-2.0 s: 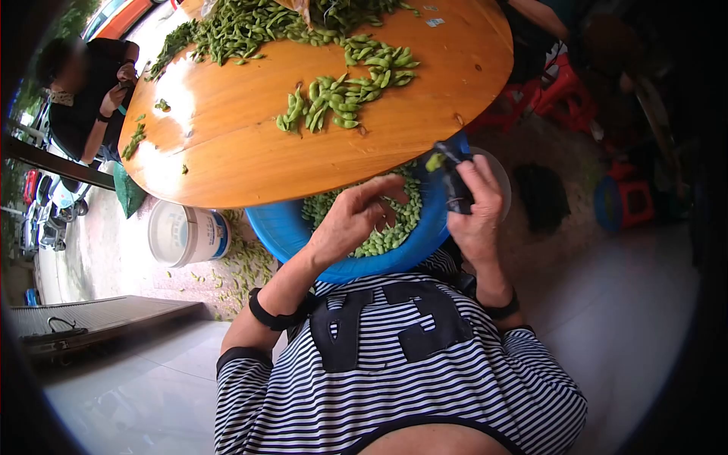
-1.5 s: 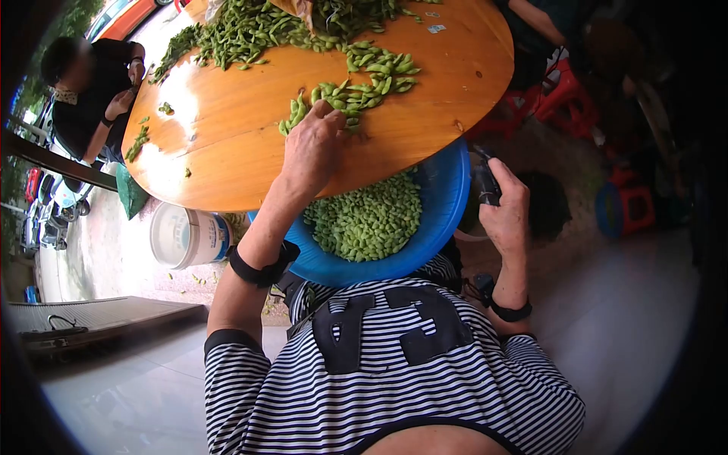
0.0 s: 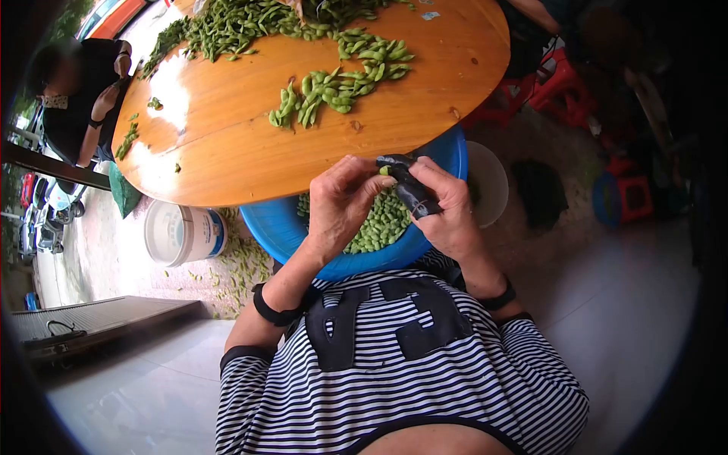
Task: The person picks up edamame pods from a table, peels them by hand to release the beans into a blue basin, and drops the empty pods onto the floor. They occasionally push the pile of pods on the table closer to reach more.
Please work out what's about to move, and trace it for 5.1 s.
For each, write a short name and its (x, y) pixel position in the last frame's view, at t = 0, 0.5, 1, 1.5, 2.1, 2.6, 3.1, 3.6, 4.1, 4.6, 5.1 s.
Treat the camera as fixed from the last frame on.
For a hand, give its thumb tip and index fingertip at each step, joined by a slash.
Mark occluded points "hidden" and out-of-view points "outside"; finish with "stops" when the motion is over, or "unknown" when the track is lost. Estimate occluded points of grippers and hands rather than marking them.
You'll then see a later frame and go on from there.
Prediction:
green edamame pod: (384, 171) (384, 185) (381, 175) (447, 153) hidden hidden hidden hidden hidden hidden hidden
green edamame pod: hidden hidden hidden hidden hidden (391, 151) (392, 168) (384, 170) (372, 169) (385, 172) (376, 174)
left hand: (387, 181)/(379, 172) (374, 177)/(384, 195) (379, 181)/(391, 178) (391, 215)/(401, 197) (330, 111)/(335, 106) (383, 164)/(381, 167) (387, 185)/(377, 179) (383, 179)/(383, 164) (375, 175)/(395, 162) (377, 172)/(390, 182) (375, 177)/(384, 176)
right hand: (413, 196)/(395, 170) (420, 205)/(399, 194) (414, 199)/(403, 174) (470, 191)/(459, 167) (473, 170)/(468, 154) (426, 188)/(397, 176) (433, 193)/(405, 174) (421, 205)/(398, 178) (397, 211)/(392, 180) (422, 197)/(402, 182) (412, 199)/(394, 184)

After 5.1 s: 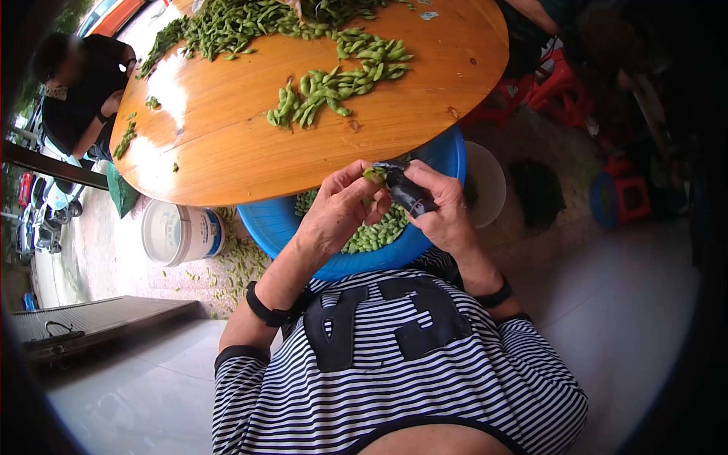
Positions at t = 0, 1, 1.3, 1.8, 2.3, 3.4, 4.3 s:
green edamame pod: hidden (369, 103) (385, 115) (394, 159) (398, 170) (378, 165) (393, 163)
left hand: (374, 177)/(382, 176) (361, 115)/(362, 109) (384, 128)/(378, 125) (390, 171)/(381, 168) (398, 187)/(384, 181) (377, 163)/(390, 167) (368, 168)/(384, 137)
right hand: (410, 199)/(392, 184) (451, 175)/(436, 150) (432, 179)/(409, 152) (426, 199)/(407, 169) (432, 198)/(411, 175) (402, 221)/(398, 178) (430, 186)/(422, 162)

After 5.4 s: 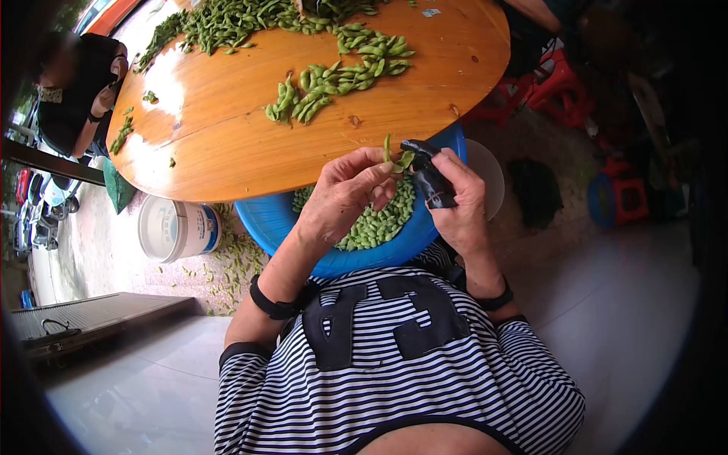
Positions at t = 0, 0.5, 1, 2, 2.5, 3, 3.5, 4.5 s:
green edamame pod: hidden hidden hidden (388, 134) (392, 141) (390, 140) (393, 149) (394, 154)
left hand: (385, 160)/(396, 165) (390, 179)/(405, 161) (368, 171)/(385, 171) (376, 143)/(381, 152) (380, 150)/(377, 149) (378, 150)/(385, 153) (379, 160)/(377, 158) (394, 169)/(388, 165)
right hand: (428, 183)/(421, 162) (435, 184)/(430, 163) (530, 179)/(536, 153) (415, 169)/(391, 155) (423, 169)/(401, 156) (433, 180)/(405, 165) (434, 188)/(401, 166) (417, 182)/(407, 153)

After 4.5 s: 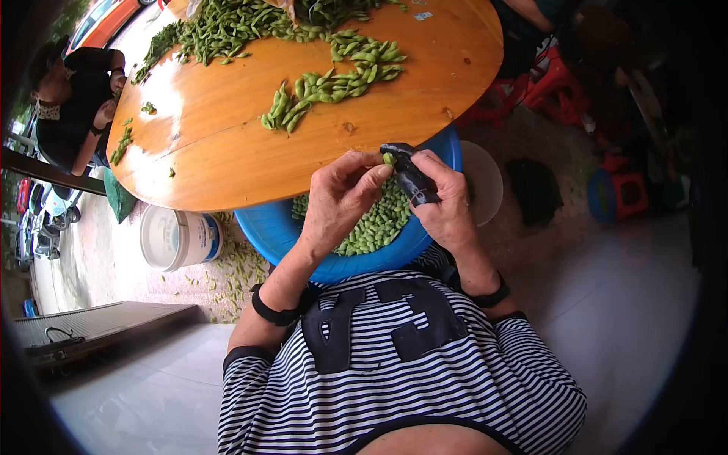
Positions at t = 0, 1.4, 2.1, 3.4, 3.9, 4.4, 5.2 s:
green edamame pod: (388, 159) (383, 175) (389, 184) hidden hidden hidden hidden
green edamame pod: hidden hidden hidden (329, 128) (376, 152) (379, 154) (377, 163)
left hand: (388, 174)/(382, 170) (386, 184)/(388, 180) (379, 194)/(389, 175) (319, 136)/(317, 130) (368, 160)/(370, 160) (372, 165)/(370, 163) (370, 167)/(373, 171)
right hand: (412, 186)/(401, 157) (410, 186)/(400, 151) (411, 206)/(396, 172) (428, 195)/(408, 159) (412, 190)/(384, 171) (413, 184)/(388, 169) (413, 193)/(391, 161)

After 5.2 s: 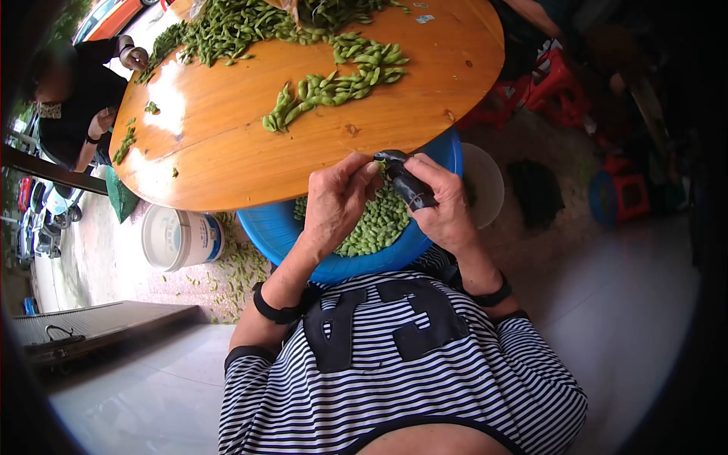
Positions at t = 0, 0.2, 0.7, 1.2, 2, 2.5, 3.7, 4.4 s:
green edamame pod: hidden hidden hidden hidden hidden (364, 137) (390, 160) (381, 167)
left hand: (373, 169)/(375, 173) (371, 165)/(376, 174) (380, 170)/(388, 179) (376, 180)/(391, 170) (288, 111)/(293, 103) (353, 149)/(349, 146) (381, 170)/(376, 163) (372, 162)/(389, 158)
right hand: (415, 194)/(393, 163) (414, 197)/(395, 168) (407, 200)/(396, 173) (412, 192)/(401, 170) (482, 174)/(481, 149) (438, 178)/(422, 155) (426, 196)/(400, 173) (411, 195)/(398, 171)

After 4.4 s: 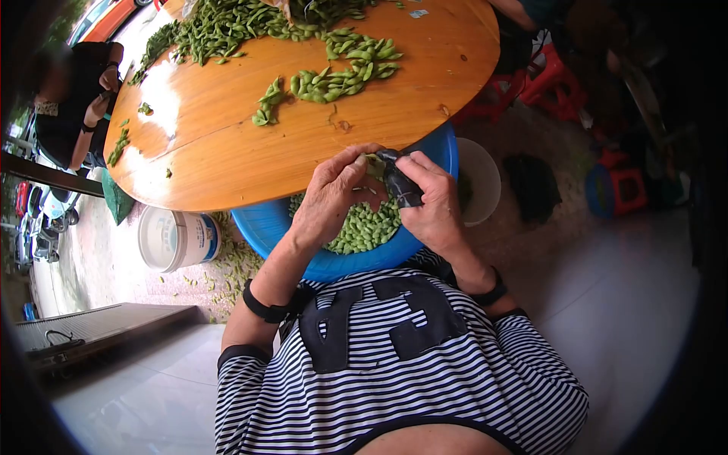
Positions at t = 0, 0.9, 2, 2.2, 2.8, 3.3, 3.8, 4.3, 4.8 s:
green edamame pod: (374, 164) (392, 146) hidden hidden hidden hidden hidden hidden hidden
green edamame pod: hidden hidden hidden hidden (349, 125) (381, 156) (382, 164) (371, 163) (370, 162)
left hand: (365, 159)/(383, 154) (364, 169)/(381, 141) (270, 113)/(264, 113) (266, 111)/(266, 106) (338, 129)/(343, 127) (372, 164)/(374, 166) (373, 168)/(375, 172) (380, 175)/(372, 175) (369, 169)/(379, 181)
right hand: (405, 191)/(391, 167) (413, 186)/(405, 157) (483, 169)/(482, 148) (471, 169)/(468, 147) (423, 184)/(411, 161) (410, 199)/(389, 166) (414, 192)/(389, 171) (406, 196)/(380, 168) (397, 193)/(389, 168)

